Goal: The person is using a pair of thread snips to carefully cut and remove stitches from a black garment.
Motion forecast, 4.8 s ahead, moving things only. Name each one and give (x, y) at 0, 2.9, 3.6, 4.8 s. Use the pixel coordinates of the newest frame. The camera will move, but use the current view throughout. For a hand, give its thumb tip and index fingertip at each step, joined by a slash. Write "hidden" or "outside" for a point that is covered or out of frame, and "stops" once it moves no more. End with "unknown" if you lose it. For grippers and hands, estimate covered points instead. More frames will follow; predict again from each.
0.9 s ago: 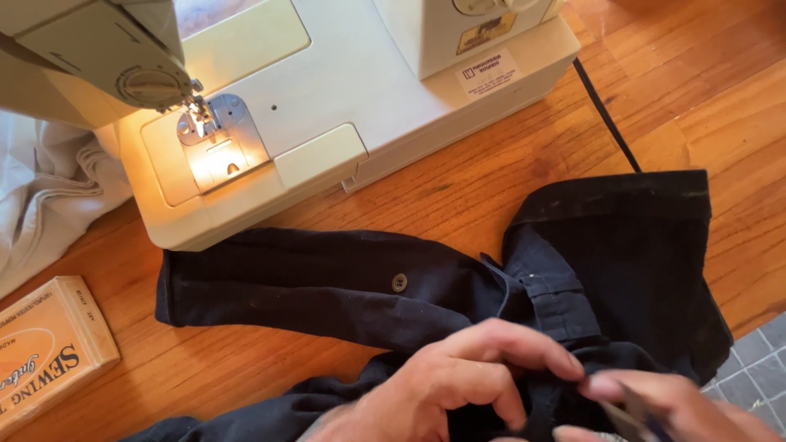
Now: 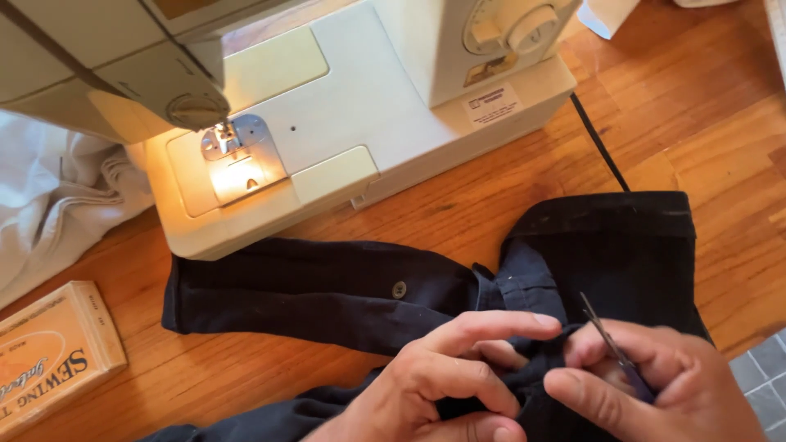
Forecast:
black garment: (516, 303) (481, 309) (472, 307) (511, 319)
blue-handled thread snips: (621, 359) (586, 420) hidden (650, 415)
left hand: (515, 436)/(508, 432) (498, 417)/(470, 426) (492, 423)/(466, 429) (520, 425)/(506, 408)
right hand: (549, 380)/(581, 382) (645, 426)/(592, 385) unknown

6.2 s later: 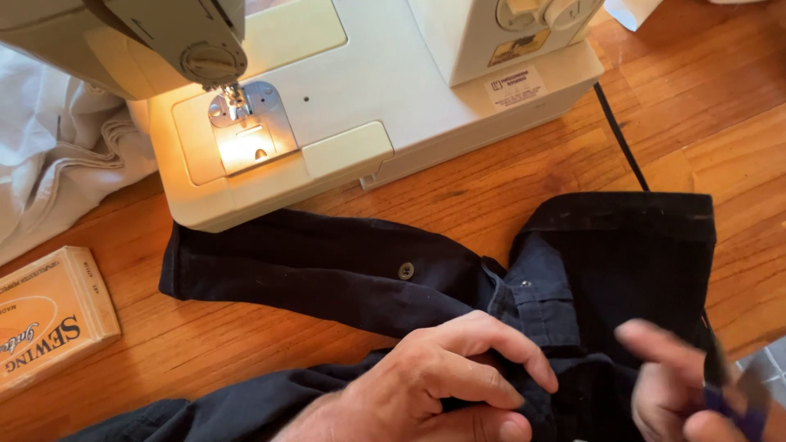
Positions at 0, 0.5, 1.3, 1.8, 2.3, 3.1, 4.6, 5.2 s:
black garment: (522, 313) (519, 316) (518, 316) (505, 326) (494, 326) (444, 382) (433, 374) (428, 410)
blue-handled thread snips: (733, 395) (658, 418) (617, 336) (752, 410) hidden hidden (696, 352) (508, 304)
left hand: (525, 430)/(515, 425) outside outside outside outside outside outside outside
right hand: (691, 416)/(635, 333) (573, 441)/(595, 414) (555, 350)/(605, 375) outside/(699, 417) unknown

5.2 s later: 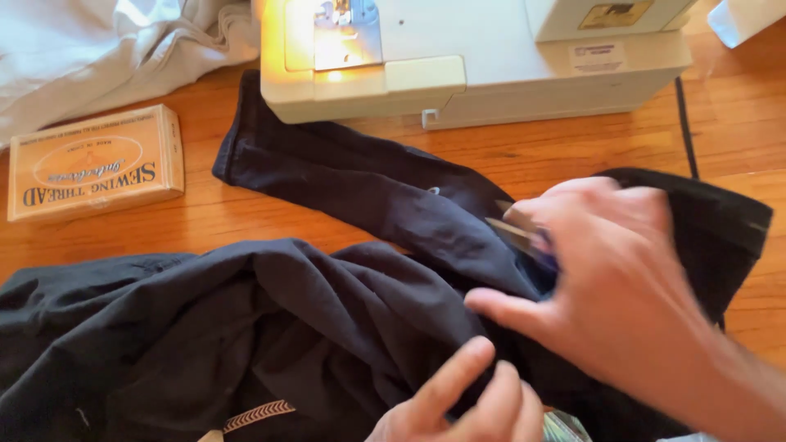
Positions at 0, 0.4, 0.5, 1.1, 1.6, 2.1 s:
black garment: (430, 313) (445, 302) (445, 307) (460, 292) stops
blue-handled thread snips: (531, 242) (753, 195) (735, 194) (718, 305) (701, 416) hidden
left hand: (508, 383)/(531, 386) (516, 394)/(520, 385) (528, 386)/(532, 376) (541, 343)/(530, 330) (511, 329)/(507, 346) (506, 330)/(502, 354)
right hand: (484, 297)/(531, 224) (668, 187)/(697, 211) (658, 200)/(698, 225) (554, 374)/(589, 367) (576, 351)/(658, 412) (569, 365)/(644, 413)

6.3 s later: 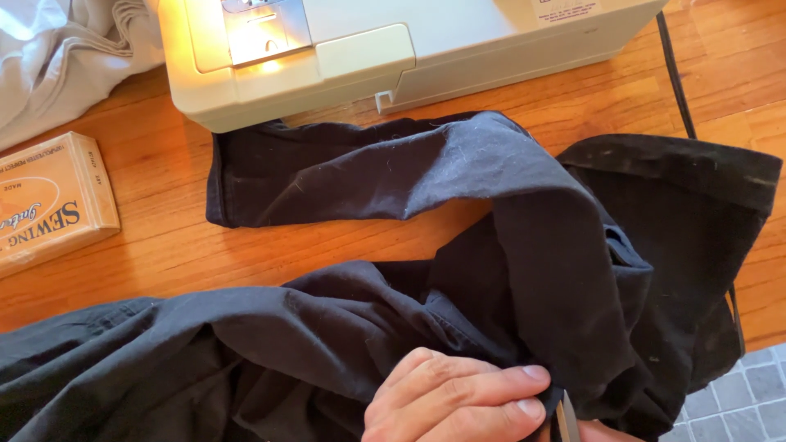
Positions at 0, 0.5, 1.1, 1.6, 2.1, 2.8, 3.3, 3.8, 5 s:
black garment: (454, 319) (440, 297) (392, 296) (403, 291) (426, 312) (421, 312) (419, 296) (400, 319) (394, 297)
blue-handled thread snips: hidden hidden (636, 311) (647, 307) (678, 321) (652, 326) (664, 355) hidden hidden
left hand: (504, 407)/(537, 417) (507, 361)/(497, 347) (501, 343)/(507, 351) (525, 404)/(512, 381) (553, 418)/(513, 401) (505, 411)/(501, 381) (501, 383)/(522, 382) (463, 402)/(477, 417) (514, 394)/(470, 361)

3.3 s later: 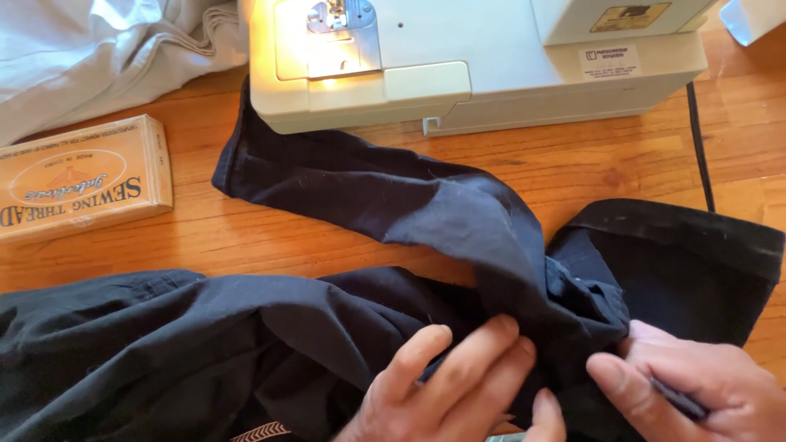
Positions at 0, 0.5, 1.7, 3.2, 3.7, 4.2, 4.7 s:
black garment: (448, 309) (440, 325) (427, 306) (441, 320) (432, 316) stops
blue-handled thread snips: (673, 397) hidden hidden (669, 407) (615, 432) hidden hidden
left hand: (530, 395)/(548, 397) (495, 406)/(503, 424) (538, 408)/(498, 373) (525, 391)/(521, 393) (508, 387)/(511, 396) (512, 392)/(516, 402) (509, 388)/(508, 404)

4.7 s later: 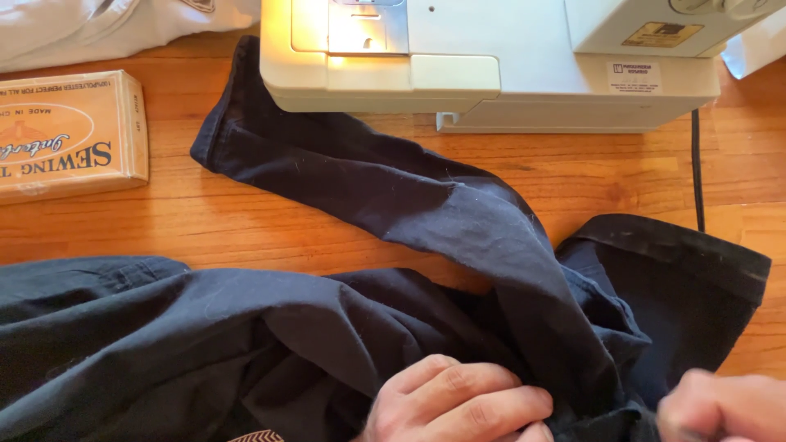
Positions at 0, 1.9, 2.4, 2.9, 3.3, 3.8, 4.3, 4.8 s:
black garment: (454, 319) (469, 326) (468, 327) (479, 322) (486, 314) (488, 312) (478, 313) (486, 308)
blue-handled thread snips: hidden (597, 433) (592, 429) (676, 429) (695, 435) (676, 381) (696, 421) outside
left hand: (542, 393)/(539, 410) (470, 390)/(456, 429) (454, 426)/outside outside/(560, 428) outside/(567, 416) outside/(567, 406) outside/(589, 421) (547, 372)/(539, 394)
right hand: (658, 429)/outside (612, 431)/outside (603, 431)/outside (583, 435)/(620, 392) (622, 440)/outside (603, 379)/(613, 343) outside/(608, 405) (633, 428)/(619, 417)

